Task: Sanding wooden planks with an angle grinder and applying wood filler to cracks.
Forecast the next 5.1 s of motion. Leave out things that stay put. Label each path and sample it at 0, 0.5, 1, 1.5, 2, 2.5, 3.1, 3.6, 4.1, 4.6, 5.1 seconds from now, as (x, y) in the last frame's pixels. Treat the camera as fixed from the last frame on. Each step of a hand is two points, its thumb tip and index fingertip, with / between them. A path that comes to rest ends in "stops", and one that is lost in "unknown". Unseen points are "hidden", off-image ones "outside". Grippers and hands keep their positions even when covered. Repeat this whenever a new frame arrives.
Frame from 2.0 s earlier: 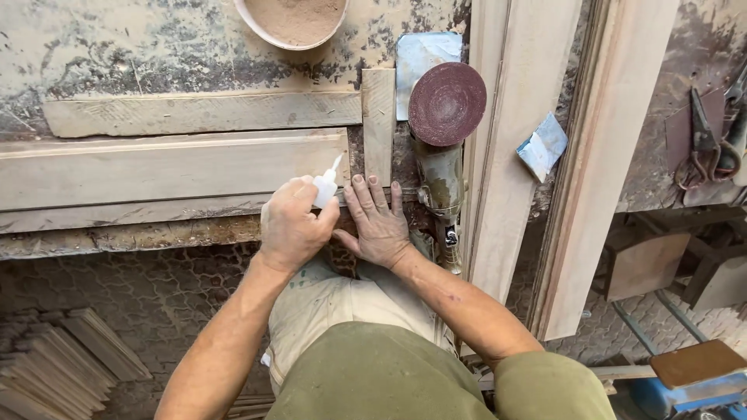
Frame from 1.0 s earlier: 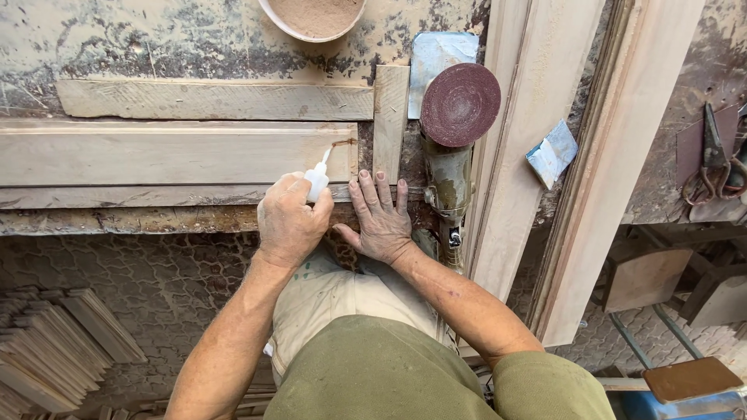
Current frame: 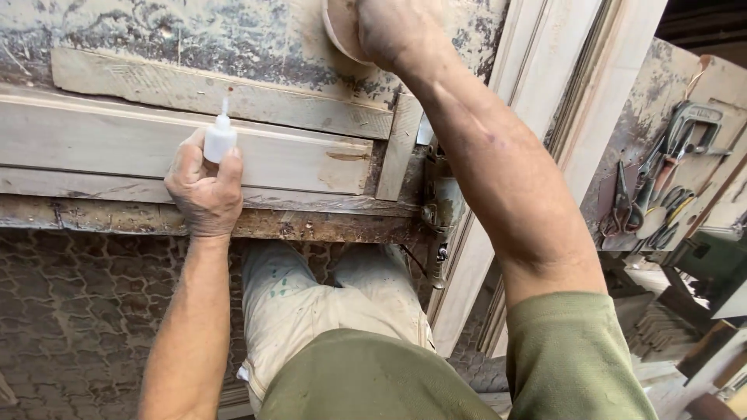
small white glue bottle: (219, 139) (224, 142) (219, 140) (234, 126) (246, 140) (252, 133) (251, 143) (330, 191) (343, 183) (289, 186) (365, 63)
folded blue sandpaper: (526, 188) (526, 188) (549, 201) (345, 168) (342, 176) (295, 188) (354, 193) (405, 260) (499, 208) (512, 201) (606, 178)
left hand: (231, 152)/(221, 134) (237, 153)/(227, 135) (237, 153)/(231, 140) (257, 137)/(236, 117) (264, 147)/(243, 131) (273, 145)/(256, 126) (264, 152)/(242, 128) (340, 195)/(326, 195) (359, 189)/(344, 196) (302, 199)/(287, 198) (394, 85)/(384, 56)
right hand: (364, 8)/(365, 17) (397, 196)/(398, 183) (539, 209)/(552, 189) (346, 187)/(344, 161) (344, 188)/(348, 155) (308, 199)/(305, 166) (358, 196)/(357, 165) (409, 265)/(416, 237) (492, 203)/(503, 205) (524, 201)/(546, 194) (512, 216)/(534, 198)

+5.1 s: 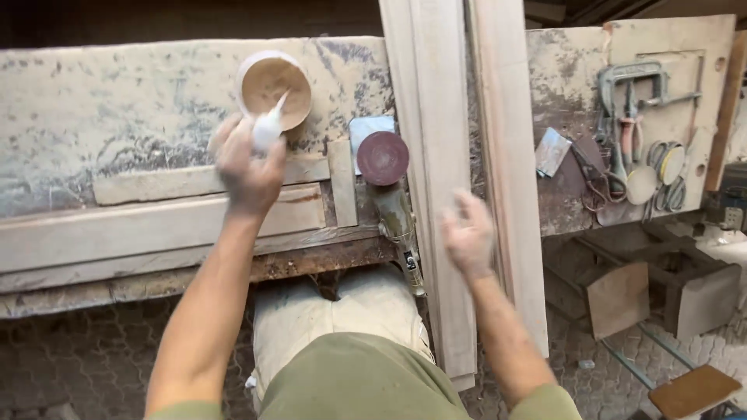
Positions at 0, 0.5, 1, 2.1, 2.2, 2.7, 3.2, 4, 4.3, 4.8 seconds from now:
small white glue bottle: (267, 126) (292, 98) stops
angle grinder with sanding disc: (392, 204) (398, 199) (88, 336) outside outside outside (202, 267) (261, 248) (310, 245) (126, 280)
left hand: (283, 134)/(263, 118) (293, 258)/(286, 269) (80, 363)/(104, 321) outside outside outside (229, 297)/(178, 277) (286, 277)/(244, 255) (311, 275)/(279, 245) (168, 292)/(111, 285)
right hand: (441, 207)/(456, 187) (381, 226)/(406, 191) (102, 363)/(110, 314) outside (70, 293)/(45, 255) (98, 295)/(94, 265) (347, 239)/(380, 213) (346, 240)/(378, 211) (351, 241)/(377, 209) (355, 243)/(381, 210)

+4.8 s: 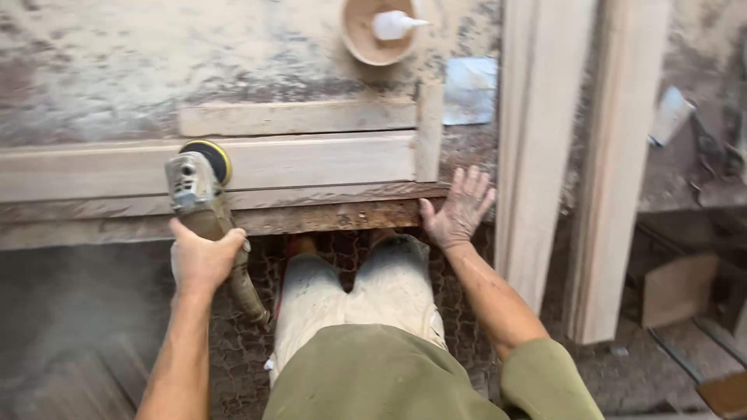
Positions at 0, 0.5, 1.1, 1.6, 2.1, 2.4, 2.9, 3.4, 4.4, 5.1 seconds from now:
angle grinder with sanding disc: (205, 216) (347, 208) outside (80, 234) (358, 219) (161, 221) outside (140, 252) outside (467, 193)
left hand: (245, 232)/(191, 219) (353, 236)/(324, 205) outside (124, 250)/(70, 235) (359, 242)/(341, 208) (199, 244)/(163, 222) outside (180, 266)/(136, 248) outside/(454, 404) (385, 218)/(365, 201)
right hand: (423, 203)/(460, 169) (429, 196)/(461, 162) (405, 170)/(435, 146) (413, 169)/(432, 151) (428, 178)/(439, 160) (415, 171)/(435, 161) (426, 166)/(450, 157) (431, 166)/(443, 158) (383, 382)/(387, 367) (434, 268)/(441, 267)

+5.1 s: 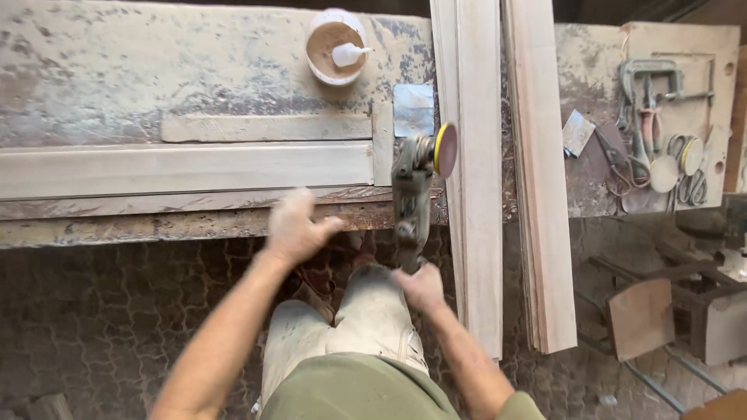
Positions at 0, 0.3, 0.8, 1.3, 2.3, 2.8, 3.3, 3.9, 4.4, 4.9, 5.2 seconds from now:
angle grinder with sanding disc: (412, 192) (431, 167) (428, 168) (407, 158) stops
long pale wooden plank: (181, 168) (209, 175) (149, 175) (67, 208) outside hidden hidden hidden hidden outside outside
long pale wooden plank: (480, 163) (480, 163) (480, 163) (480, 163) (480, 163) (480, 163) (480, 163) (470, 125) (454, 141) (158, 195) (70, 177)
left hand: (337, 217)/(319, 204) (244, 167)/(199, 149) (245, 179)/(212, 178) (86, 212)/(118, 205) outside unknown
right hand: (390, 278)/(399, 279) (423, 245)/(442, 249) (428, 250)/(441, 243) (261, 262)/(276, 227) (161, 236)/(186, 220) (250, 327)/(270, 327) (419, 269)/(438, 266) (450, 246)/(499, 224) (451, 293)/(487, 262) (268, 234)/(246, 197) (228, 200)/(199, 162)

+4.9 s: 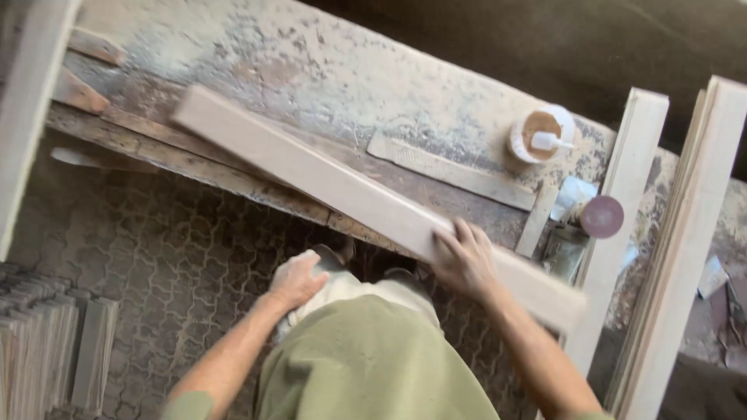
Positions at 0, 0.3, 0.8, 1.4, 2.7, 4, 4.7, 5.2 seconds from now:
angle grinder with sanding disc: (572, 245) (572, 245) (572, 245) (572, 245) (198, 200) (229, 165) (499, 248) (287, 179)
long pale wooden plank: (379, 208) (309, 150) (354, 158) (351, 170) (323, 168) stops
left hand: (327, 277)/(319, 262) (270, 221)/(257, 217) (232, 143)/(237, 130) (300, 192)/(275, 177) (192, 206)/(211, 199) (250, 196)/(214, 172) (484, 272)/(467, 233) (293, 207)/(272, 181)
right hand: (432, 266)/(434, 232) (393, 220)/(389, 182) (392, 204)/(400, 173) (488, 252)/(516, 245) (261, 268)/(260, 219) (355, 232)/(365, 203) (476, 276)/(519, 265) (488, 253)/(513, 246)

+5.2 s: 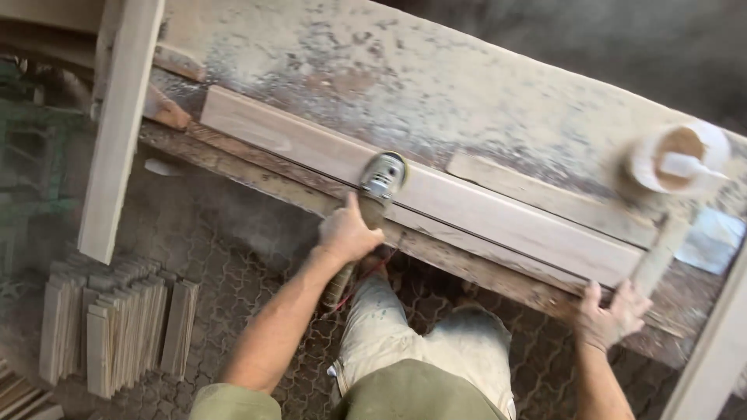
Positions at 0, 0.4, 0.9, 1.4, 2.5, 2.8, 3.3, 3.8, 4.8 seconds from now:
angle grinder with sanding disc: (372, 204) (178, 127) (374, 215) (604, 299) (293, 198) (498, 274) (502, 272) (199, 167) (609, 375)
left hand: (374, 230)/(352, 199) (219, 159)/(196, 146) (373, 234)/(341, 202) (567, 321)/(553, 275) (308, 220)/(275, 197) (477, 294)/(448, 249) (482, 298)/(464, 255) (233, 192)/(210, 176) (584, 394)/(567, 358)
right hand: (593, 286)/(628, 280) (594, 282)/(629, 280) (587, 281)/(616, 275) (621, 299)/(645, 290) (621, 272)/(658, 278) (629, 268)/(640, 275) (602, 274)/(650, 277) (616, 279)/(658, 286) outside/(533, 391)

